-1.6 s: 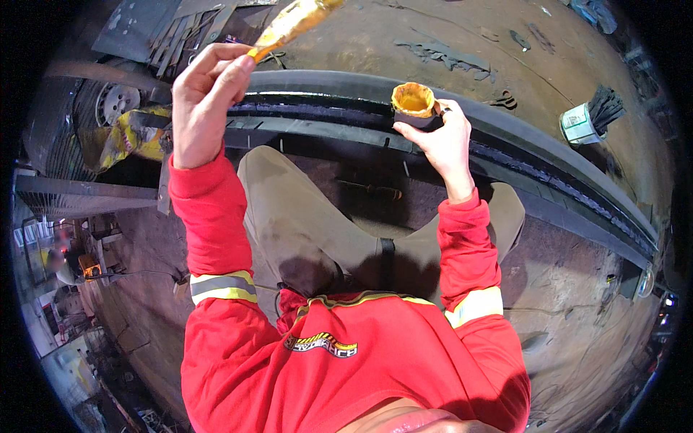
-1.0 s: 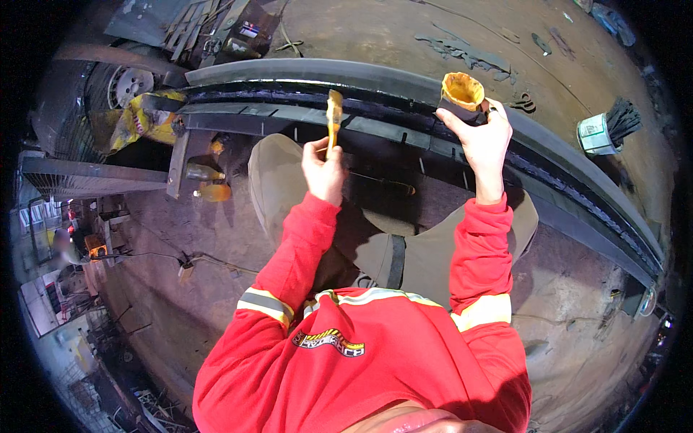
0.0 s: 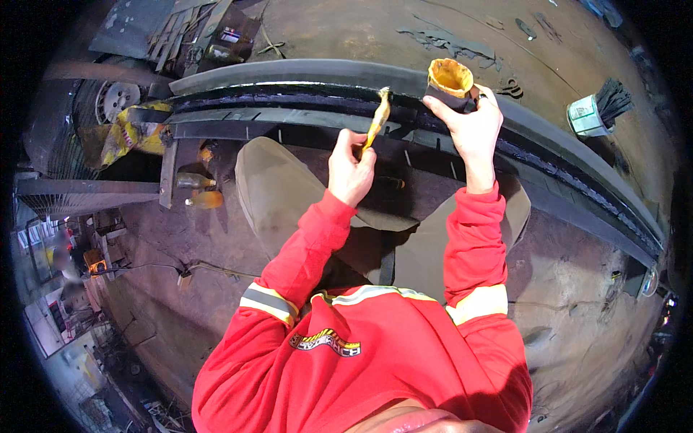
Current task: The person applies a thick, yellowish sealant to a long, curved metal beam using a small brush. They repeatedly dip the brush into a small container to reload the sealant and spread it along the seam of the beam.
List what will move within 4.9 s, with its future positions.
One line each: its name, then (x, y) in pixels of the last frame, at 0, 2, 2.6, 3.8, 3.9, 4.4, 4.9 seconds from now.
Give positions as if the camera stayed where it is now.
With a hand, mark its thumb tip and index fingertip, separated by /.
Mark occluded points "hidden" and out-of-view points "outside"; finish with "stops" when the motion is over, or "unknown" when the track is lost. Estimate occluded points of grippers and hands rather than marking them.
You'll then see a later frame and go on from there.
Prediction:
small yellow paintbrush: (377, 121) (364, 130) (279, 104) (242, 99) (235, 103) (252, 105) (243, 102)
small dark sealant cup with yellow-coated rim: (449, 84) (465, 85) (462, 86) stops
left hand: (364, 150)/(358, 139) (357, 148)/(350, 141) (277, 121)/(271, 119) (240, 113)/(241, 116) (237, 117)/(239, 121) (248, 115)/(244, 121) (239, 112)/(233, 116)
right hand: (428, 99)/(462, 88) (441, 97)/(475, 89) (439, 99)/(467, 89) stops

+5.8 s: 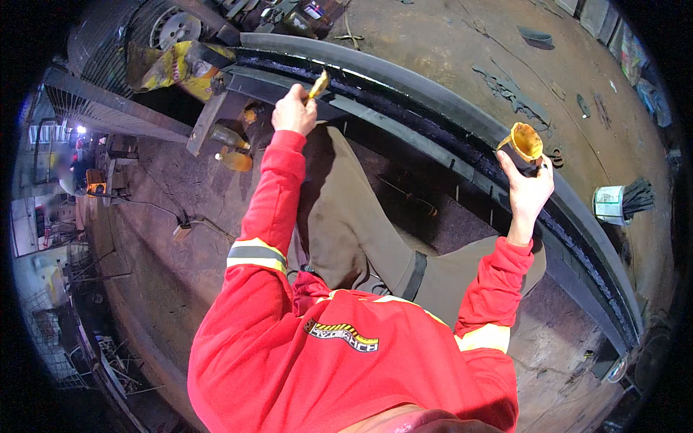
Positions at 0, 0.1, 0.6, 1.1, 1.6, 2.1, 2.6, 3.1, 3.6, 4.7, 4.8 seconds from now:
small yellow paintbrush: (317, 88) (338, 92) (409, 123) (440, 158) (445, 145) (449, 150) (434, 124) (479, 153) (514, 175) (584, 238) (577, 234)
small dark sealant cup with yellow-coated rim: (523, 146) (522, 144) (530, 146) (532, 145) (536, 145) (533, 146) (506, 154) (487, 180) (517, 202) (584, 239) (582, 241)
left hand: (314, 98)/(306, 97) (334, 105)/(326, 103) (398, 138)/(390, 135) (426, 170)/(419, 164) (431, 158)/(429, 150) (439, 165)/(435, 156) (406, 131)/(410, 121) (454, 148)/(462, 141) (502, 162)/(511, 158) (576, 241)/(581, 230) (568, 237)/(572, 225)
right hand: (500, 152)/(526, 149) (500, 151)/(527, 148) (507, 149)/(535, 153) (508, 149)/(537, 151) (514, 148)/(542, 152) (513, 151)/(541, 151) (487, 164)/(517, 150) (466, 191)/(495, 164) (506, 221)/(532, 195) (572, 256)/(592, 235) (570, 256)/(590, 238)

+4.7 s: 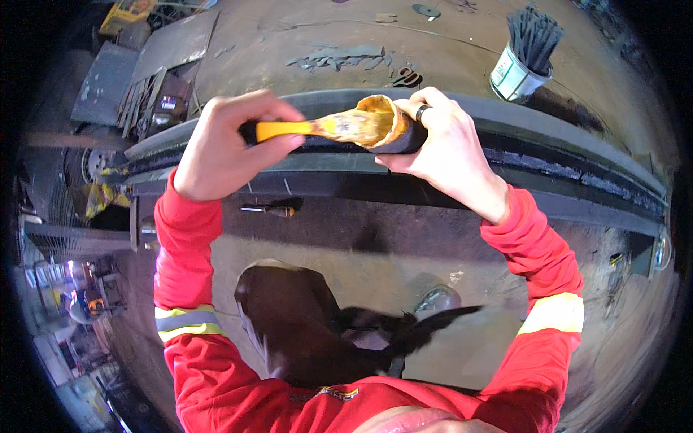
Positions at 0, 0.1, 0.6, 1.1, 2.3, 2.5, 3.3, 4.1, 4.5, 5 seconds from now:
small yellow paintbrush: (319, 128) (311, 132) (272, 135) (128, 95) (356, 153) (291, 150) (341, 144) (326, 146) (255, 155) (251, 156)
small dark sealant cup with yellow-coated rim: (387, 126) (390, 130) (394, 115) (392, 116) (461, 118) (471, 116) (469, 123) (469, 122) (458, 117) (447, 118)
left hand: (293, 143)/(292, 125) (282, 149)/(278, 133) (238, 167)/(240, 155) (132, 135)/(130, 109) (340, 172)/(336, 170) (289, 167)/(287, 166) (330, 159)/(325, 160) (317, 156)/(308, 156) (257, 165)/(250, 170) (246, 169)/(244, 171)
right hand: (389, 159)/(397, 109) (388, 163)/(403, 117) (373, 153)/(415, 121) (373, 145)/(411, 122) (437, 145)/(455, 110) (447, 142)/(467, 109) (444, 146)/(465, 118) (444, 148)/(464, 120) (434, 144)/(451, 110) (424, 144)/(441, 109)

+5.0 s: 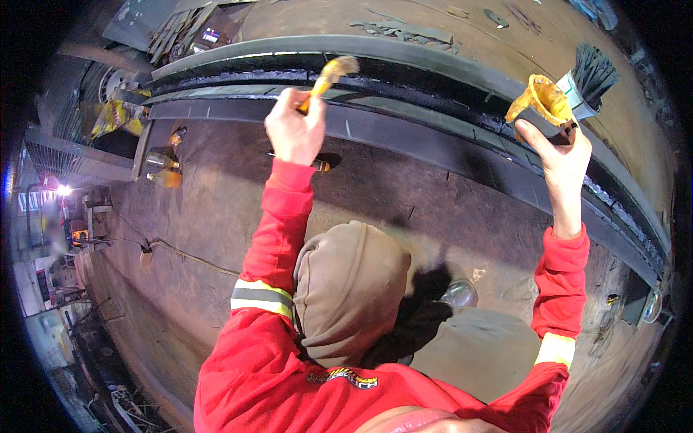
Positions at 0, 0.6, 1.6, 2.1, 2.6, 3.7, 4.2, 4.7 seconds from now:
small yellow paintbrush: (323, 83) (275, 83) (265, 64) (393, 88) (403, 101) (320, 40) (240, 66) (289, 69)
small dark sealant cup with yellow-coated rim: (545, 108) (512, 95) (471, 95) (439, 108) (423, 116) (445, 92) (464, 89) (478, 80)
left hand: (313, 95)/(309, 98) (275, 96)/(269, 99) (254, 85)/(252, 84) (349, 80)/(364, 69) (366, 91)/(386, 81) (265, 72)/(268, 58) (222, 98)/(215, 87) (279, 76)/(272, 70)
right hand: (521, 123)/(538, 99) (486, 115)/(506, 92) (447, 120)/(472, 93) (427, 137)/(446, 95) (420, 143)/(433, 96) (427, 118)/(464, 97) (445, 110)/(473, 91) (455, 106)/(480, 85)

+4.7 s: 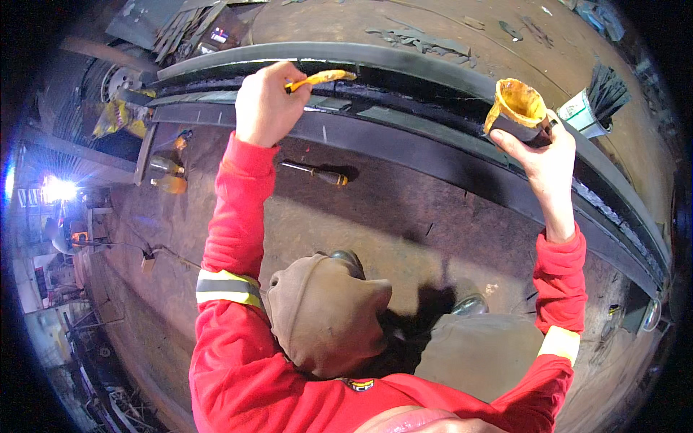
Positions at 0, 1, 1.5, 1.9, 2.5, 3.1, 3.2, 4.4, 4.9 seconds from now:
small yellow paintbrush: (317, 79) (318, 76) (327, 82) (324, 66) (287, 63) (309, 65) (303, 66) (370, 81) (388, 70)
small dark sealant cup with yellow-coated rim: (516, 109) (507, 114) (509, 116) (507, 115) (510, 117) (508, 121) (508, 120) (529, 137) (537, 170)
left hand: (306, 86)/(298, 78) (294, 102)/(299, 95) (285, 89)/(303, 82) (290, 70)/(303, 63) (265, 82)/(267, 65) (279, 75)/(280, 61) (276, 77)/(277, 64) (336, 99)/(346, 94) (364, 71)/(366, 59)
right hand: (494, 135)/(516, 113) (488, 138)/(510, 114) (489, 140)/(511, 115) (487, 139)/(509, 116) (488, 142)/(510, 118) (486, 144)/(510, 117) (486, 144)/(510, 117) (506, 159)/(530, 134) (510, 194)/(542, 169)

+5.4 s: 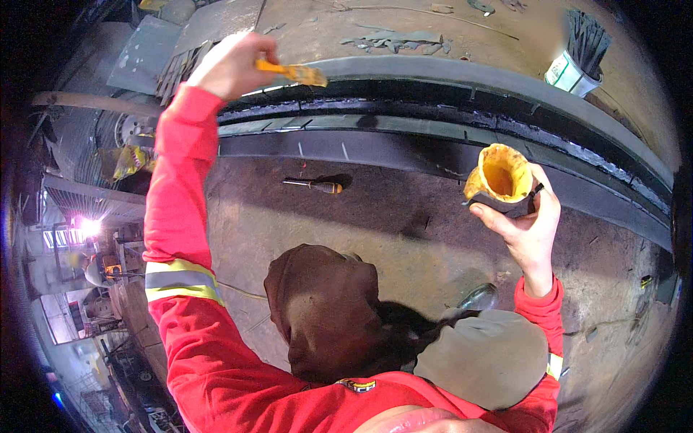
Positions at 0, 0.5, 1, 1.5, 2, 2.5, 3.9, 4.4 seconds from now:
small yellow paintbrush: (290, 71) (368, 67) (427, 67) (433, 79) (408, 81) (407, 112) (472, 175) (453, 170)
small dark sealant cup with yellow-coated rim: (502, 180) (500, 203) (501, 207) (500, 211) (499, 209) (503, 210) (493, 202) (497, 181)
left hand: (270, 76)/(265, 63) (344, 67)/(341, 56) (404, 62)/(409, 50) (412, 83)/(407, 68) (383, 83)/(392, 73) (386, 126)/(381, 111) (455, 176)/(462, 161) (426, 178)/(421, 162)
right hand: (473, 208)/(504, 173) (474, 229)/(505, 198) (475, 235)/(509, 215) (473, 239)/(507, 213) (471, 237)/(505, 217) (477, 236)/(507, 205) (479, 221)/(506, 187) (482, 202)/(514, 177)

